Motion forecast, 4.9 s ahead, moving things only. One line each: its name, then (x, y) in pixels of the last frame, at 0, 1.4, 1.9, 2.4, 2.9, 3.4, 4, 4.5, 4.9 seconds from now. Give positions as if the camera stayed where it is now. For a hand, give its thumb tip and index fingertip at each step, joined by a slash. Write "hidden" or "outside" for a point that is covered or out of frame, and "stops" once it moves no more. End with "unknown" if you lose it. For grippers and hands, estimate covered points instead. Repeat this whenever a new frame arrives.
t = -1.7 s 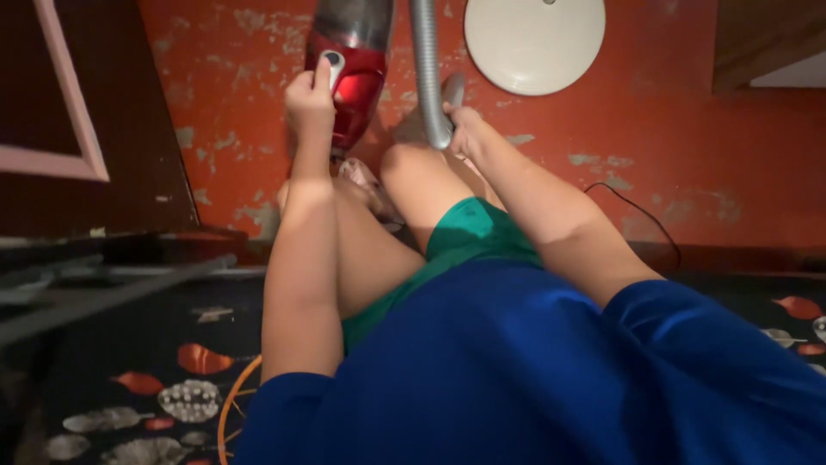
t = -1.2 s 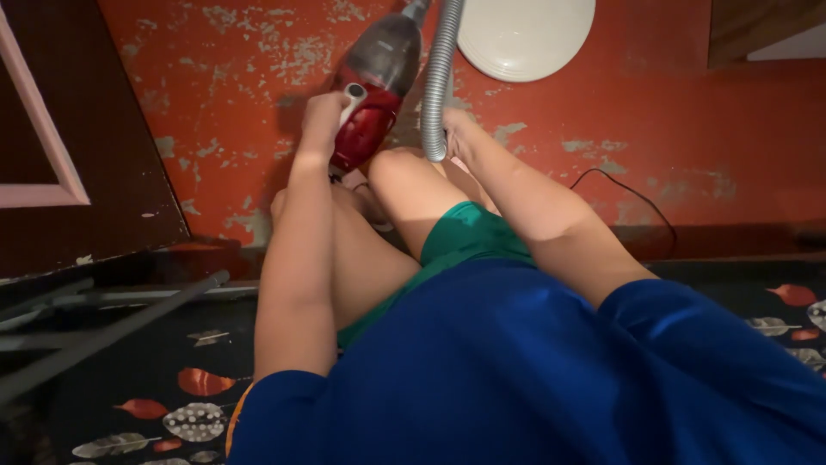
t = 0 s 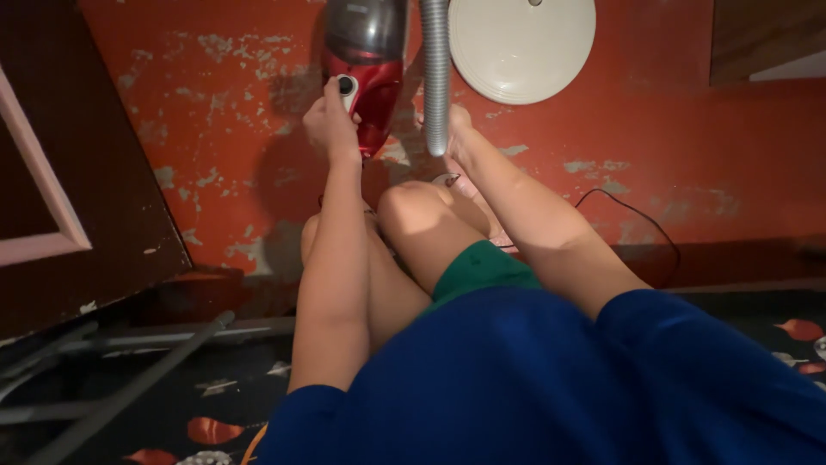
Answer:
red handheld vacuum cleaner: (363, 67) (336, 58) (335, 94) (332, 111) (310, 122) (314, 119) (277, 100) (272, 96) (299, 86)
gray vacuum hose with nozzle: (436, 119) (427, 89) (444, 155) (441, 166) (430, 174) (417, 181) (361, 124) (348, 108) (396, 140)
left hand: (332, 79)/(353, 101) (307, 76)/(330, 87) (291, 95)/(319, 112) (283, 103)/(314, 128) (260, 110)/(291, 127) (258, 110)/(291, 133) (249, 123)/(278, 122) (247, 117)/(279, 120) (269, 97)/(298, 115)
right hand: (439, 104)/(426, 106) (433, 70)/(419, 78) (443, 135)/(431, 145) (422, 156)/(423, 164) (403, 164)/(399, 178) (391, 168)/(386, 174) (356, 110)/(346, 123) (344, 88)/(332, 99) (389, 119)/(379, 123)

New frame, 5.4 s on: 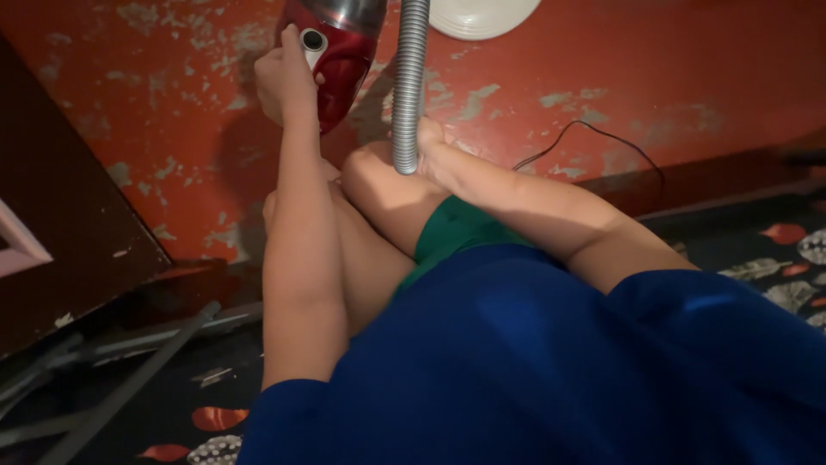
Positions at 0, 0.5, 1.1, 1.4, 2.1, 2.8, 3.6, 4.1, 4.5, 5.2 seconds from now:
red handheld vacuum cleaner: (336, 36) (354, 24) (378, 32) (398, 25) (397, 9) (305, 48) (176, 107) (155, 113) (185, 93) (175, 59)
gray vacuum hose with nozzle: (407, 129) (425, 117) (451, 113) (471, 102) (446, 113) (419, 109) (304, 90) (287, 93) (300, 80) (303, 75)
left hand: (288, 27)/(314, 58) (304, 12)/(330, 50) (333, 12)/(353, 55) (360, 9)/(372, 50) outside/(367, 36) (267, 46)/(295, 82) (162, 126)/(197, 122) (147, 129)/(184, 145) (185, 120)/(214, 136) (163, 77)/(193, 95)
right hand: (404, 111)/(393, 119) (433, 105)/(413, 108) (470, 101)/(451, 106) (486, 90)/(462, 96) (485, 90)/(465, 99) (394, 99)/(393, 109) (297, 79)/(293, 98) (283, 91)/(282, 105) (293, 75)/(285, 76) (291, 72)/(283, 60)

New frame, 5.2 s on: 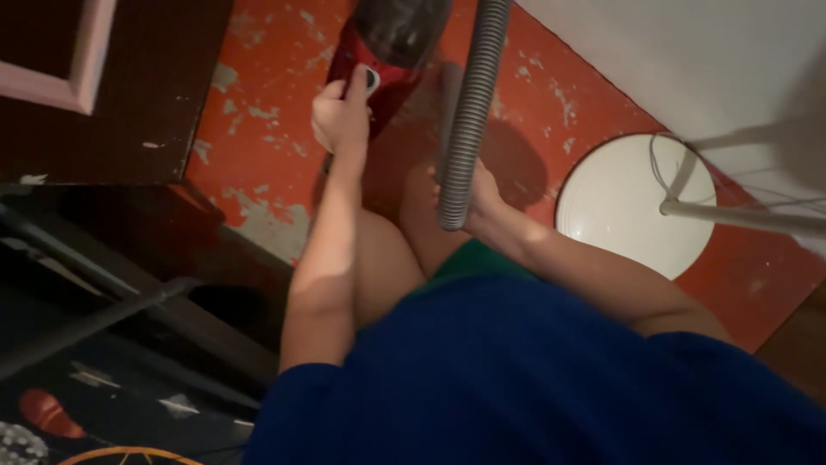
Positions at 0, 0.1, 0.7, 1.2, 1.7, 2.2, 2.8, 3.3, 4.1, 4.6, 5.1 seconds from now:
red handheld vacuum cleaner: (385, 62) (392, 66) (426, 68) (478, 77) (443, 52) (367, 90) (345, 87) (327, 42) outside outside (305, 22)
gray vacuum hose with nozzle: (458, 168) (459, 166) (475, 178) (527, 165) (522, 143) (510, 133) (475, 96) (437, 54) outside outside (401, 8)
left hand: (361, 66)/(365, 95) (366, 69)/(368, 98) (397, 58)/(390, 91) (453, 61)/(433, 88) (416, 39)/(392, 76) (343, 82)/(328, 111) (321, 92)/(315, 122) (306, 56)/(304, 87) (265, 6)/(275, 36) outside/(271, 25) (288, 39)/(296, 69)
right hand: (455, 160)/(455, 140) (457, 159)/(458, 139) (470, 167)/(463, 168) (530, 155)/(529, 144) (520, 128)/(506, 135) (493, 119)/(492, 118) (450, 85)/(458, 65) (410, 34)/(425, 20) outside outside outside

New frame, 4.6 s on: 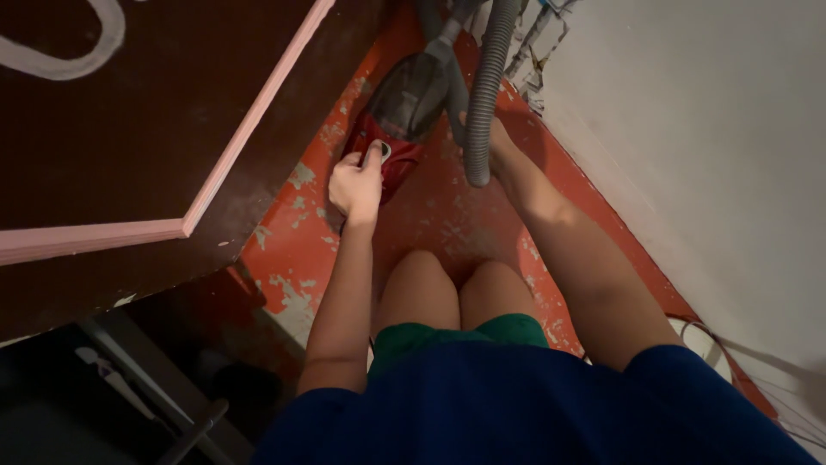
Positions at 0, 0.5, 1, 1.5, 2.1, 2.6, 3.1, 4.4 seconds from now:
red handheld vacuum cleaner: (396, 128) (411, 173) (437, 228) (420, 223) (348, 273) (313, 293) (303, 291) (281, 287)
gray vacuum hose with nozzle: (476, 132) (509, 182) (538, 239) (523, 223) (480, 293) (454, 301) (438, 284) (402, 250)
left hand: (377, 142)/(376, 169) (390, 189)/(387, 209) (415, 237)/(407, 256) (398, 234)/(395, 256) (329, 297)/(331, 307) (295, 320)/(307, 326) (287, 316)/(301, 323) (274, 308)/(293, 320)
right hand: (462, 112)/(455, 123) (488, 170)/(484, 153) (515, 225)/(517, 199) (502, 207)/(510, 181) (441, 274)/(447, 230) (412, 291)/(413, 246) (391, 271)/(395, 228) (349, 238)/(351, 195)

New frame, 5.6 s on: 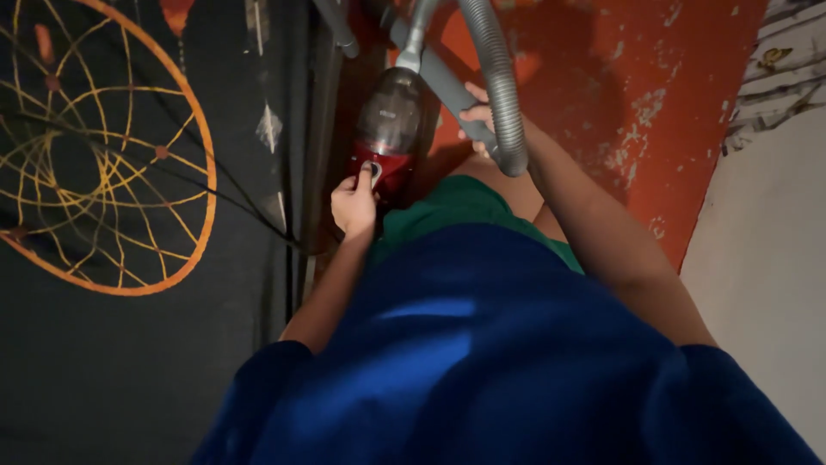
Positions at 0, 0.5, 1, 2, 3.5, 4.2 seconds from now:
red handheld vacuum cleaner: (388, 142) (376, 136) (375, 102) (384, 97) (413, 69) (401, 65)
gray vacuum hose with nozzle: (497, 134) (471, 128) (450, 88) (487, 59) (501, 60) (487, 50)
left hand: (368, 164)/(373, 183) (355, 154)/(364, 173) (356, 116)/(366, 138) (368, 111)/(380, 137) (389, 80)/(392, 104) (381, 80)/(386, 104)
right hand: (462, 119)/(472, 85) (440, 110)/(453, 80) (428, 65)/(431, 67) (456, 40)/(456, 17) (487, 21)/(487, 29) (468, 17)/(472, 21)

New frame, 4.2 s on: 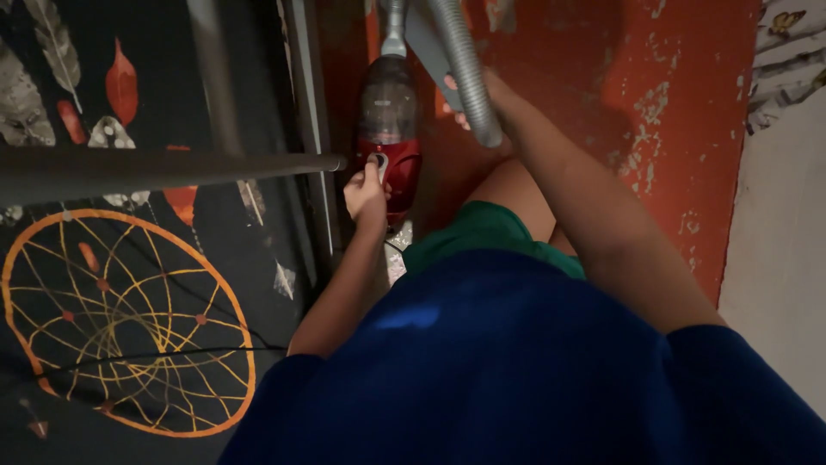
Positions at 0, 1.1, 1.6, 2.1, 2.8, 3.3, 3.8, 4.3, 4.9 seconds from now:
red handheld vacuum cleaner: (388, 137) (426, 144) (452, 146) (417, 189) (395, 203) (414, 199) (439, 181) (462, 160) (473, 119)
gray vacuum hose with nozzle: (472, 103) (559, 139) (613, 192) (593, 217) (569, 191) (605, 225) (629, 266) (612, 251) (598, 173)
left hand: (372, 157)/(383, 176) (406, 160)/(408, 181) (432, 166)/(425, 187) (396, 214)/(395, 228) (377, 230)/(381, 244) (395, 220)/(395, 237) (425, 202)/(410, 215) (444, 179)/(425, 193) (450, 135)/(441, 162)
right hand: (444, 80)/(449, 76) (527, 108)/(524, 81) (580, 157)/(581, 127) (549, 194)/(541, 164) (517, 180)/(508, 144) (553, 203)/(543, 177) (598, 231)/(586, 200) (591, 207)/(596, 175) (574, 132)/(584, 104)

